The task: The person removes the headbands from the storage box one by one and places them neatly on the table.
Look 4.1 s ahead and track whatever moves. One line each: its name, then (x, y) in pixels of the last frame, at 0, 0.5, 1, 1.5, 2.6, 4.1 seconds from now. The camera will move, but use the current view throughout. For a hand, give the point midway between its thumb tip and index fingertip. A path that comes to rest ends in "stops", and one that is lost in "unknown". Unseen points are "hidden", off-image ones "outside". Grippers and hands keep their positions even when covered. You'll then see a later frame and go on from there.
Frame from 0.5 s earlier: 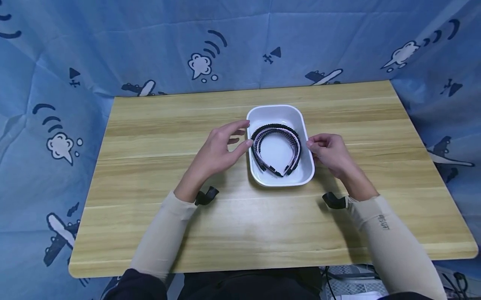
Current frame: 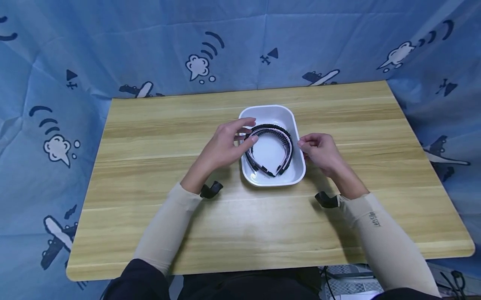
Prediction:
left hand: (265, 130) (272, 123) (280, 119) (285, 121) (286, 126) (278, 134)

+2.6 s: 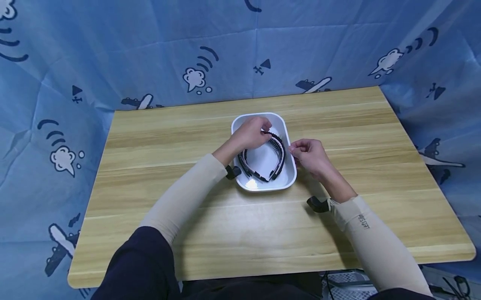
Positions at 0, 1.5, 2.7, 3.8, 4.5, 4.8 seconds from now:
black toothed headband: (264, 155) (263, 155) (263, 155) (260, 152) (245, 143) (236, 139)
left hand: (279, 131) (272, 140) (274, 134) (271, 128) (258, 117) (249, 113)

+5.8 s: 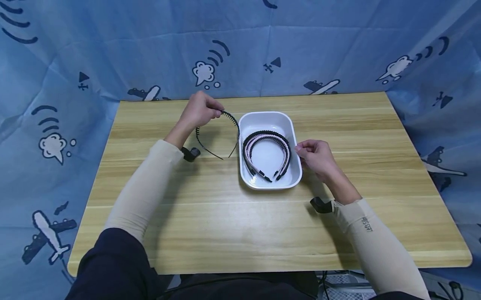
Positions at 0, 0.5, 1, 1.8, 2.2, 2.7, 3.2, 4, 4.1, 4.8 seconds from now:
black toothed headband: (217, 133) (213, 135) (217, 140) (219, 143) stops
left hand: (230, 111) (225, 115) (229, 121) (233, 124) (234, 125) (234, 126) (234, 126) (234, 124) (234, 124) (244, 113)

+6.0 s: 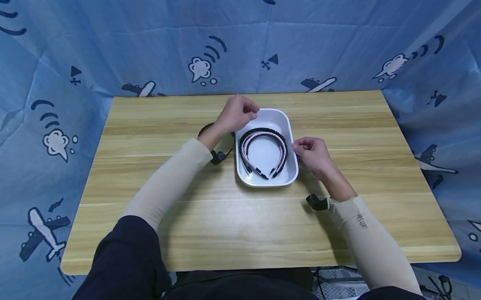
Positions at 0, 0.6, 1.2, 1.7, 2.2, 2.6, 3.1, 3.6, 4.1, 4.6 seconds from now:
left hand: (266, 112) (273, 117) (278, 123) (280, 126) (280, 132) (279, 133) (280, 134) (279, 131) (280, 127) (282, 126)

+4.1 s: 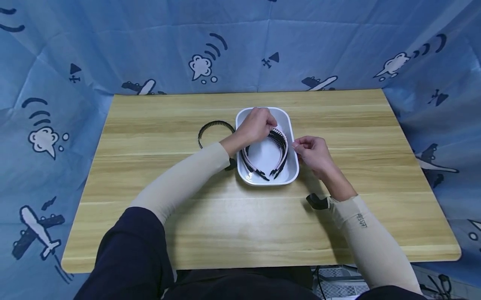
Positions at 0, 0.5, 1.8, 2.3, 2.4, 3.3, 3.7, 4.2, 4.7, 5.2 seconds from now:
pink toothed headband: (265, 149) (266, 148) (260, 147) (246, 144) (244, 143) (219, 135) (210, 134) (197, 135) (187, 136) (179, 138)
left hand: (281, 125) (283, 124) (276, 121) (264, 117) (261, 116) (235, 110) (224, 111) (210, 112) (200, 114) (191, 116)

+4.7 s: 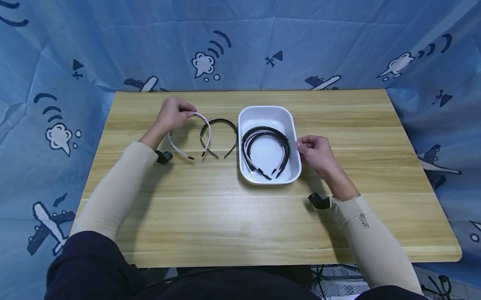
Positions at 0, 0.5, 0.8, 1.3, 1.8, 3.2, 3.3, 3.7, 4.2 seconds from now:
pink toothed headband: (189, 134) (182, 136) stops
left hand: (203, 112) (194, 114) (192, 115) (192, 118) (194, 120) (195, 118) (195, 117) (202, 112) (219, 106)

